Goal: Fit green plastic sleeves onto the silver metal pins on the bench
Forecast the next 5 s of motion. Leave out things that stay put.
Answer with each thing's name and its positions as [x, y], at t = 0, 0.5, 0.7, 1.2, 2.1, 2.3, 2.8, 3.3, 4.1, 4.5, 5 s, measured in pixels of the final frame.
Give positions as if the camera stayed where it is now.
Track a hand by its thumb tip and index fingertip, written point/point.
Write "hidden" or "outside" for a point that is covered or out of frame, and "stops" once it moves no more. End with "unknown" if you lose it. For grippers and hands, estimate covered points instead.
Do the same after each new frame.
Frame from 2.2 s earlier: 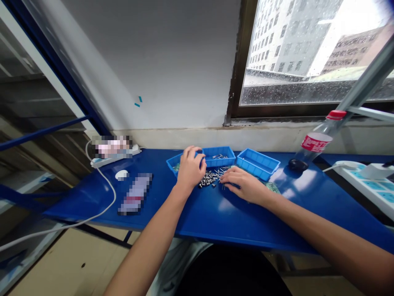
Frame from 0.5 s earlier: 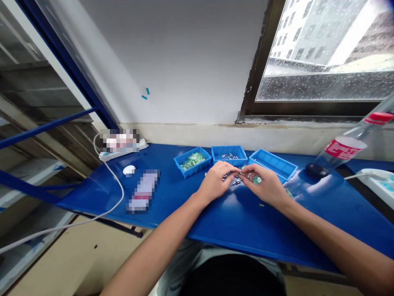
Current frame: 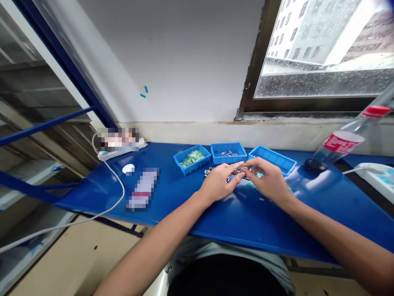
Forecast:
left hand: [243, 177]/[245, 163] [237, 172]/[240, 167] [236, 173]/[237, 163] [236, 174]/[238, 158] [244, 176]/[245, 171] [238, 173]/[242, 159] [240, 177]/[240, 154] [243, 172]/[243, 170] [236, 172]/[242, 166] [238, 174]/[241, 155] [238, 171]/[239, 157]
right hand: [244, 170]/[245, 169] [239, 174]/[237, 172] [242, 172]/[240, 167] [242, 172]/[242, 174] [244, 174]/[244, 173] [241, 174]/[239, 171] [246, 174]/[247, 176] [243, 173]/[241, 174] [246, 169]/[241, 167] [243, 172]/[241, 167] [241, 173]/[239, 174]

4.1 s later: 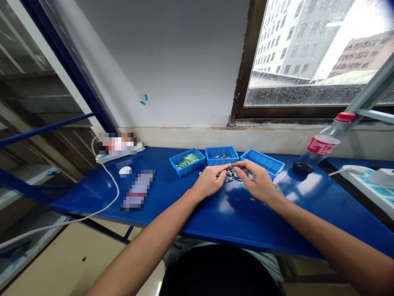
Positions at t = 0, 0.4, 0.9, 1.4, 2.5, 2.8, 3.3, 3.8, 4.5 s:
left hand: [228, 172]/[234, 167] [229, 174]/[232, 156] [230, 171]/[230, 158] [232, 179]/[232, 172] [225, 175]/[229, 166] [227, 172]/[229, 164] [230, 173]/[231, 164] [233, 173]/[236, 170] [229, 178]/[235, 163]

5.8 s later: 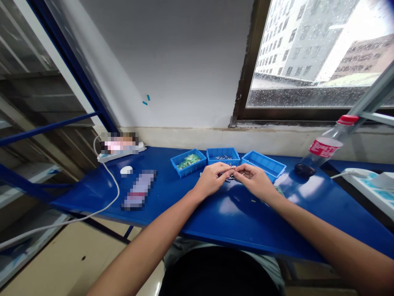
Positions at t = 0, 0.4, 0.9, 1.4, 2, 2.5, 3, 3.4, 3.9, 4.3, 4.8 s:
left hand: [232, 173]/[236, 173] [230, 179]/[230, 174] [227, 180]/[228, 178] [238, 170]/[239, 172] [234, 172]/[235, 157] [236, 174]/[238, 167] [234, 169]/[236, 162] [236, 175]/[238, 166] [235, 170]/[236, 162] [235, 170]/[231, 166] [233, 169]/[234, 159]
right hand: [233, 173]/[234, 174] [237, 164]/[237, 168] [235, 171]/[237, 172] [239, 176]/[239, 177] [241, 167]/[240, 165] [239, 167]/[242, 161] [238, 168]/[238, 161] [240, 166]/[242, 162] [238, 168]/[238, 166] [240, 165]/[246, 165] [238, 168]/[240, 160]

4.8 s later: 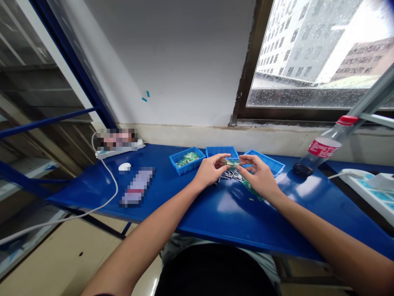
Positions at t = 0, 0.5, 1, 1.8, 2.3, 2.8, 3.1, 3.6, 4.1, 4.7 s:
left hand: [231, 167]/[233, 157] [238, 172]/[237, 164] [232, 167]/[231, 160] [231, 171]/[235, 158] [231, 162]/[232, 161] [204, 154]/[209, 152] [201, 153]/[198, 158] [207, 156]/[201, 157] [227, 165]/[229, 163] [230, 170]/[239, 169]
right hand: [237, 167]/[239, 159] [235, 170]/[238, 164] [237, 167]/[238, 162] [243, 166]/[238, 163] [234, 174]/[229, 170] [234, 173]/[231, 173] [229, 184]/[221, 180] [228, 187]/[219, 185] [230, 183]/[224, 186] [236, 173]/[231, 172]

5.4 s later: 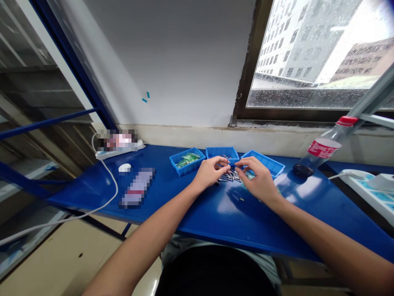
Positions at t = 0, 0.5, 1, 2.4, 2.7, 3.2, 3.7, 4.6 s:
left hand: [231, 169]/[229, 164] [231, 170]/[234, 170] [237, 172]/[239, 165] [236, 169]/[236, 165] [236, 169]/[231, 169] [236, 169]/[230, 169] [234, 178]/[234, 172] [228, 165]/[231, 164]
right hand: [238, 169]/[236, 167] [239, 171]/[235, 172] [238, 171]/[237, 168] [233, 173]/[231, 173] [232, 173]/[230, 172] [231, 176]/[227, 175] [238, 163]/[235, 168] [234, 172]/[233, 170]

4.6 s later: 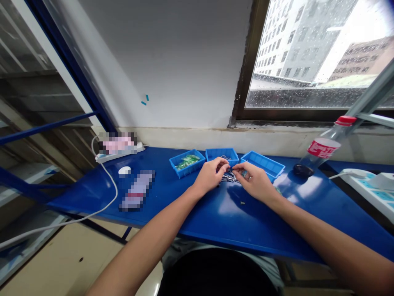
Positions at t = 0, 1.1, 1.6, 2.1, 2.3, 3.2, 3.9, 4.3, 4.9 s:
left hand: [228, 167]/[231, 166] [232, 174]/[234, 162] [232, 181]/[238, 162] [232, 174]/[234, 157] [233, 171]/[230, 154] [235, 170]/[236, 167] [234, 183]/[237, 177] [236, 183]/[240, 179] [245, 194]/[248, 193]
right hand: [234, 173]/[233, 171] [232, 176]/[231, 172] [235, 176]/[235, 178] [238, 173]/[238, 175] [234, 173]/[233, 175] [235, 168]/[234, 171] [236, 160]/[234, 165] [235, 166]/[237, 173] [240, 172]/[240, 178]

